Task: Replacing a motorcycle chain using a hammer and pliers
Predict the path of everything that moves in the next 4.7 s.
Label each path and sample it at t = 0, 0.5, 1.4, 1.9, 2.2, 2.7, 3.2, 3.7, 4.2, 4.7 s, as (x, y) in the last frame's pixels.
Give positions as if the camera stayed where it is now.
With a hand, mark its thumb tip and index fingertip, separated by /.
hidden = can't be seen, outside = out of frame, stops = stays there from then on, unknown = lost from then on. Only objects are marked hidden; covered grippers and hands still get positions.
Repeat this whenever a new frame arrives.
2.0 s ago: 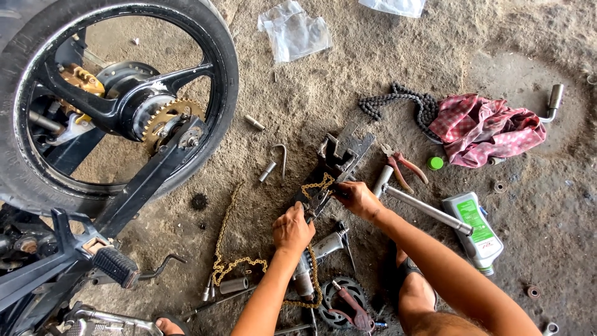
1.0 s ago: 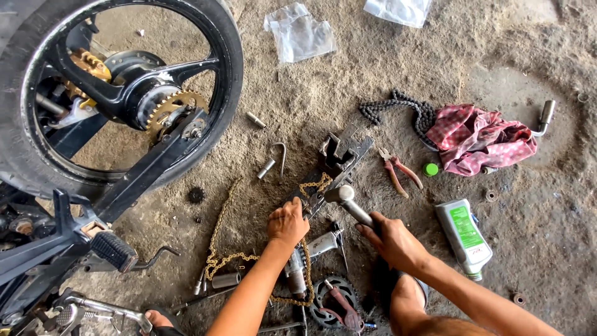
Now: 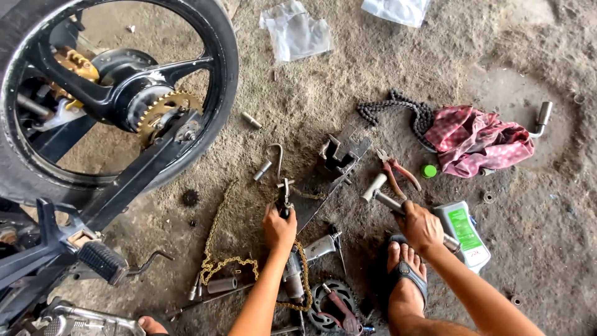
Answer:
gold motorcycle chain: (248, 262) (245, 264) (237, 269) (240, 271) (242, 270) (241, 269) (240, 269) stops
metal hammer: (403, 210) (398, 205) (398, 205) (398, 205) (398, 205) (398, 205) (398, 205) (398, 205) (398, 205) (388, 212)
green-handled pliers: (285, 199) (281, 200) (302, 179) (304, 196) (303, 202) (303, 201) (303, 202) (303, 205) (302, 205) (301, 211)
left hand: (291, 208)/(284, 205) (288, 214)/(277, 214) (308, 184)/(301, 180) (303, 205)/(299, 203) (304, 218)/(295, 212) (302, 220)/(295, 214) (303, 219)/(295, 209) (301, 220)/(292, 207) stops
right hand: (397, 221)/(404, 213) (322, 196)/(325, 197) (323, 193)/(319, 195) (323, 195)/(322, 193) (325, 194)/(323, 192) (326, 194)/(322, 192) (326, 194)/(322, 192) (326, 193)/(322, 193) (364, 198)/(369, 190) (384, 218)/(391, 218)

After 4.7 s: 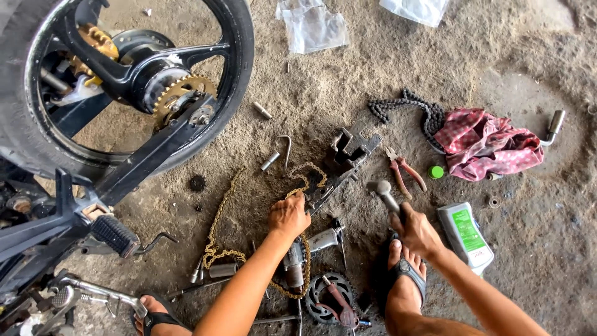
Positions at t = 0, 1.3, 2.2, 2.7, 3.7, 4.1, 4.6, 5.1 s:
gold motorcycle chain: (240, 255) (240, 255) (243, 258) (285, 230) (293, 216) (290, 206) (300, 207) (312, 224)
metal hammer: (396, 209) (381, 208) (410, 212) stops
green-handled pliers: (309, 203) (303, 198) (327, 219) (334, 219) stops
left hand: (305, 214)/(298, 201) (304, 214)/(294, 201) (327, 225)/(319, 212) (319, 198)/(319, 193) (292, 202)/(289, 195) (298, 190)/(295, 184) (309, 188)/(300, 176) (321, 202)/(322, 197)
right hand: (391, 216)/(398, 216) (376, 220)/(387, 220) (328, 194)/(328, 184) (330, 201)/(332, 199) (332, 195)/(332, 192) (334, 190)/(333, 188) (331, 190)/(329, 185) (334, 191)/(333, 190)

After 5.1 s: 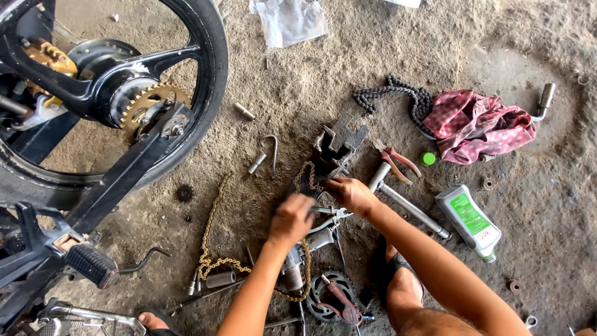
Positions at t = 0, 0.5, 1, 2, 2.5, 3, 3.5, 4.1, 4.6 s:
gold motorcycle chain: (304, 224) (282, 224) (248, 281) (248, 281) (248, 281) (248, 281) (248, 281) (240, 275) (239, 276)
green-handled pliers: (330, 217) (328, 224) (295, 223) (329, 237) (336, 256) stops
thin metal punch: (323, 195) (330, 195) (337, 195) (332, 197) (348, 201) (355, 221) (345, 221) (344, 225) (342, 226)
left hand: (311, 201)/(312, 195) (320, 223)/(318, 218) (300, 234)/(300, 225) (322, 252)/(317, 248) (326, 228)/(319, 231) (239, 211)/(240, 211) (180, 235)/(181, 233) (225, 257)/(227, 251) (215, 236)/(201, 239)
right hand: (324, 189)/(323, 187) (325, 190)/(324, 188) (336, 197)/(336, 191) (336, 199)/(336, 193) (348, 203)/(351, 197) (355, 214)/(360, 210) (345, 211)/(351, 210) (346, 214)/(350, 212) (345, 216)/(352, 214)

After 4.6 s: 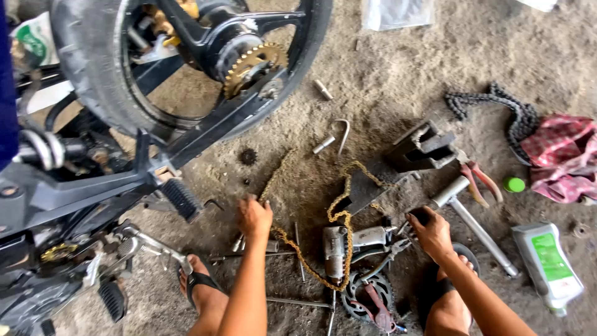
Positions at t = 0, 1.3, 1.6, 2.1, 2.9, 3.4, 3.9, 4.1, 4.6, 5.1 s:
gold motorcycle chain: (287, 243) (301, 213) stops
metal hammer: (474, 225) (474, 225) (474, 222) (466, 222) (420, 198) (409, 194) (405, 186) (405, 180) (402, 190) (409, 192)
thin metal punch: (404, 225) (406, 211) (406, 211) (406, 211) (406, 211) hidden hidden hidden hidden hidden
small metal socket bit: hidden (265, 195) (337, 177) (368, 183) (366, 185) (367, 187) (366, 190) (368, 187) stops
left hand: (269, 200)/(256, 199) (272, 197)/(272, 194) (341, 181)/(340, 168) (377, 186)/(379, 177) (377, 184)/(365, 177) (378, 186)/(366, 179) (375, 188)/(364, 184) (377, 185)/(366, 181) (377, 186)/(366, 178) (378, 187)/(367, 183)
right hand: (404, 216)/(411, 216) (419, 214)/(425, 204) (439, 211)/(446, 205) (457, 225)/(469, 216) (416, 206)/(418, 196) (408, 200)/(411, 200) (405, 195)/(409, 193) (403, 184)/(407, 185) (402, 196)/(405, 195) (402, 203)/(410, 197)

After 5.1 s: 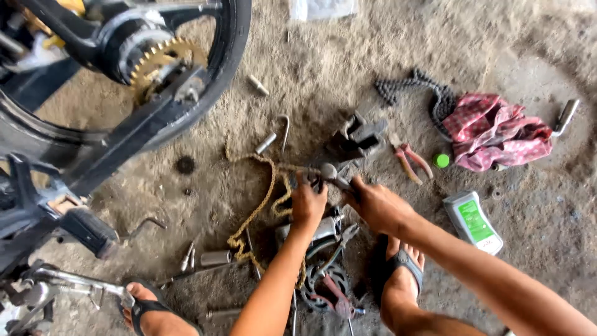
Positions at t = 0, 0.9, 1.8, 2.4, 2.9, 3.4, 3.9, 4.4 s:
gold motorcycle chain: (245, 226) (245, 226) (281, 173) (284, 167) (285, 166) (284, 169) (287, 171) (293, 171)
metal hammer: (350, 189) (347, 190) (350, 192) (354, 185) (352, 183) (355, 184) (388, 201) (427, 221)
grey oil bottle with green label: (474, 223) (474, 223) (474, 223) (474, 223) (474, 223) (474, 223) (474, 223) (539, 233)
left hand: (323, 185)/(311, 182) (322, 185)/(310, 177) (300, 174)/(293, 176) (303, 169)/(297, 173) (302, 168)/(296, 171) (296, 171)/(292, 174) (291, 167)/(283, 178) (300, 146)/(295, 157)
right hand: (344, 202)/(351, 195) (344, 198)/(353, 195) (345, 197)/(352, 199) (349, 194)/(357, 193) (346, 196)/(357, 197) (348, 191)/(360, 196) (384, 210)/(391, 200) (308, 198)/(311, 171)

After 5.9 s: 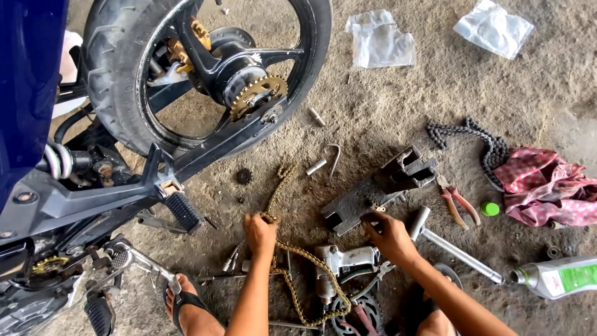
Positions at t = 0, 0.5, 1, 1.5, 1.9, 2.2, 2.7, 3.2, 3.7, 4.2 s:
gold motorcycle chain: (278, 243) (278, 238) (369, 277) outside hidden outside (295, 255) (278, 219) (257, 223) (249, 241)
left hand: (271, 220)/(267, 216) (276, 231)/(268, 215) (353, 280)/(354, 292) outside/(328, 334) unknown
right hand: (362, 226)/(360, 219) (353, 249)/(349, 244) (337, 308)/(339, 292) outside outside outside/(189, 304) (335, 267)/(331, 221) (278, 258)/(284, 227) (267, 238)/(264, 170) (225, 296)/(232, 229)

